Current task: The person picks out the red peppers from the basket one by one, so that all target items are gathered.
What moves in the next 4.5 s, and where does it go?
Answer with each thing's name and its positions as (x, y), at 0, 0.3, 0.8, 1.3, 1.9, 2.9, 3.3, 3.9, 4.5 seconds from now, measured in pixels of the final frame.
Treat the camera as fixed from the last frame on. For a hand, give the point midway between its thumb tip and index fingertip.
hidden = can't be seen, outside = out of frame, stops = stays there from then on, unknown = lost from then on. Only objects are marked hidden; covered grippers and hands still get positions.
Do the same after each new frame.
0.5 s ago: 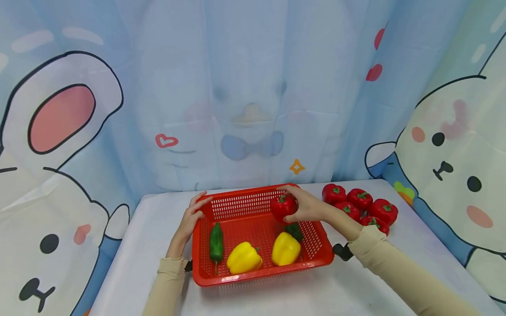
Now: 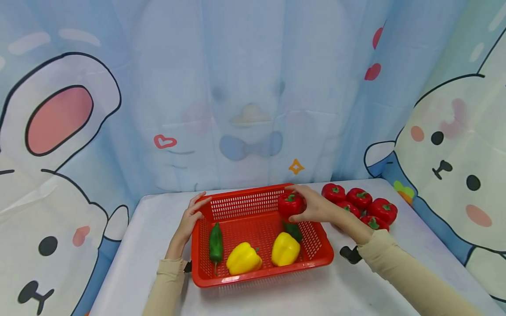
red bell pepper: (291, 205) (297, 205) (315, 203) (336, 209) (359, 214) (407, 227) (412, 236) (404, 240) (402, 242)
right hand: (300, 202) (306, 201) (325, 200) (346, 205) (367, 210) (409, 222) (419, 230) (409, 235) (406, 237)

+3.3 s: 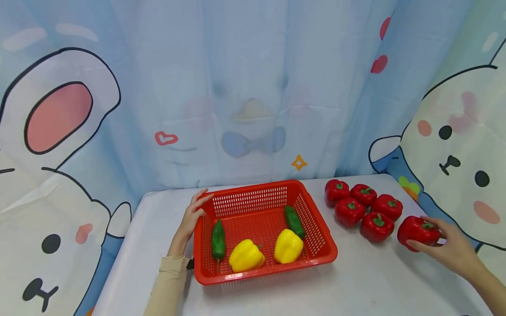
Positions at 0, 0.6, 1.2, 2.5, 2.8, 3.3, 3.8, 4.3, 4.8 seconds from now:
red bell pepper: (417, 233) (409, 238) (407, 239) (409, 243) (408, 243) stops
right hand: (425, 227) (415, 233) (412, 235) (411, 236) (411, 234) (410, 233) (410, 233) (412, 224) (409, 215)

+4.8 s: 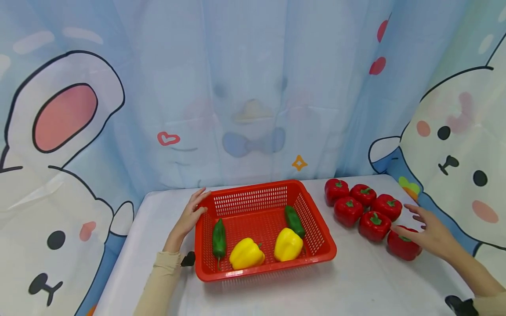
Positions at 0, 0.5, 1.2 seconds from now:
left hand: (224, 199) (219, 191) (222, 185)
right hand: (408, 215) (390, 202) (359, 185)

